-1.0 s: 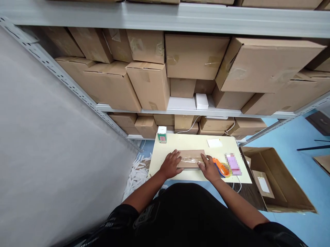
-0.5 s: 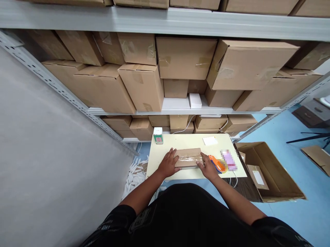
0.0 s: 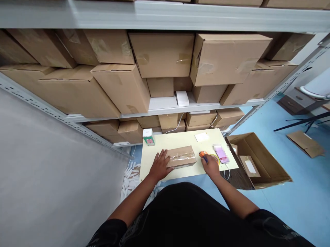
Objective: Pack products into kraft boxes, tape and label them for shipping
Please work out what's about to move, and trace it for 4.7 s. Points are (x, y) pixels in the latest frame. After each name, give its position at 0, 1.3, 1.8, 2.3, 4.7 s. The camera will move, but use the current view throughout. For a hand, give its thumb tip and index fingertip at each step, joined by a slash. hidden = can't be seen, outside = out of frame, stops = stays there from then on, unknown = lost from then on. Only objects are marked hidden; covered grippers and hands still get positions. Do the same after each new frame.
small kraft shipping box: (181, 156) (174, 165) (174, 165) (174, 165) (178, 154)
orange and blue tape dispenser: (208, 158) (180, 155) (176, 156) (174, 157) (207, 164)
left hand: (173, 167)/(171, 158) (168, 154)/(169, 154) (161, 155)/(161, 156) (157, 160)/(157, 161) (169, 168)/(165, 148)
right hand: (202, 158)/(203, 155) (181, 153)/(186, 156) (175, 153)/(181, 156) (173, 154)/(179, 156) (204, 159)/(207, 164)

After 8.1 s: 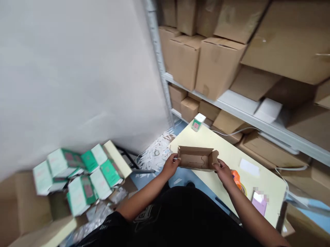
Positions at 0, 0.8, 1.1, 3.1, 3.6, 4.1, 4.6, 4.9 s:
small kraft shipping box: (196, 158) (91, 228) (72, 236) hidden (110, 202) (167, 169) (202, 148) (202, 147)
crumpled white packing paper: hidden hidden hidden outside (87, 228) (164, 173) (199, 148) (198, 147)
left hand: (179, 158)/(180, 156) outside outside outside (75, 232)/(84, 223) (160, 159)/(161, 154) (198, 122)/(195, 115) (201, 121)/(201, 114)
right hand: (211, 163)/(211, 158) (101, 216)/(112, 204) (74, 219)/(88, 209) unknown

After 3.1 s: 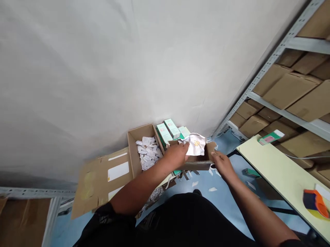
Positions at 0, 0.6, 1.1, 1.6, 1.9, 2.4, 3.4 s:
small kraft shipping box: hidden (240, 156) (265, 154) (283, 152) (281, 152) (297, 145) (281, 152)
green and white product carton: (271, 137) (271, 137) (271, 137) (268, 131) (265, 133) (270, 129) (264, 158)
crumpled white packing paper: (194, 144) (253, 160) (270, 154) (280, 151) (277, 150) (294, 145) hidden
left hand: (185, 156)/(188, 144) (250, 157)/(245, 157) (277, 141)/(272, 139) (286, 129)/(278, 124) (279, 131)/(277, 126) (284, 118)/(281, 114) (269, 142)/(266, 137)

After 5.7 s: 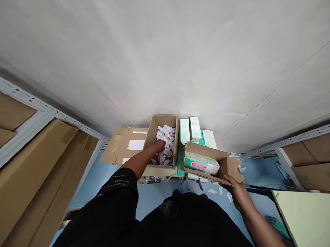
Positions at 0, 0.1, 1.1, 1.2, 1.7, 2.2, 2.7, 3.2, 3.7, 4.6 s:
small kraft shipping box: (207, 164) (207, 163) (252, 197) (274, 211) outside outside outside outside outside outside
green and white product carton: (202, 164) (201, 163) (242, 195) (260, 207) outside outside outside hidden hidden hidden
handful of white paper scraps: hidden (160, 140) (244, 185) (263, 197) outside outside outside hidden hidden hidden
right hand: (224, 175)/(225, 171) (224, 174)/(224, 170) (276, 227)/(274, 221) (289, 238)/(287, 231) outside outside outside outside outside outside

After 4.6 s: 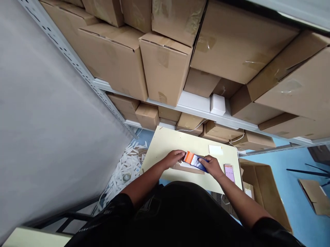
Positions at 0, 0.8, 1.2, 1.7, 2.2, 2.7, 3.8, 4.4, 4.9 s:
small kraft shipping box: (187, 167) (187, 167) (186, 166) (190, 164) (192, 161) (192, 161) (191, 151) stops
orange and blue tape dispenser: (195, 161) (193, 162) (190, 163) (191, 161) (224, 169) (214, 173) (215, 167) (214, 165) (218, 181)
left hand: (186, 153)/(187, 156) (163, 157)/(164, 158) (170, 158)/(171, 155) (182, 171)/(181, 151) (180, 170)/(180, 151) (181, 169)/(180, 150) (177, 158)/(176, 146) (169, 161)/(171, 158) (219, 167)/(215, 168)
right hand: (199, 158)/(205, 165) (193, 158)/(201, 165) (192, 158)/(200, 166) (190, 158)/(198, 164) (225, 164)/(233, 173) (209, 165)/(215, 172) (198, 164)/(202, 157) (209, 169)/(210, 170) (219, 188)/(216, 187)

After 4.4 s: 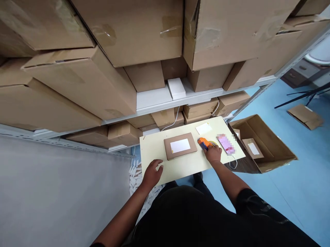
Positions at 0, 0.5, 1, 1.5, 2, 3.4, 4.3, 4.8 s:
small kraft shipping box: (180, 145) (180, 145) (180, 145) (180, 145) (176, 147) (172, 151) (176, 154) (177, 150)
orange and blue tape dispenser: (207, 145) (212, 160) (217, 162) (207, 165) (197, 167) (197, 153) (197, 151) (198, 163)
left hand: (161, 167)/(163, 163) (207, 147)/(205, 149) (205, 139)/(203, 139) (194, 140)/(195, 136) (163, 157)/(175, 144) (171, 166)/(178, 149) (173, 177)/(181, 158) (181, 166)/(179, 149)
right hand: (205, 150)/(207, 150) (216, 165)/(214, 165) (216, 156)/(214, 165) unknown

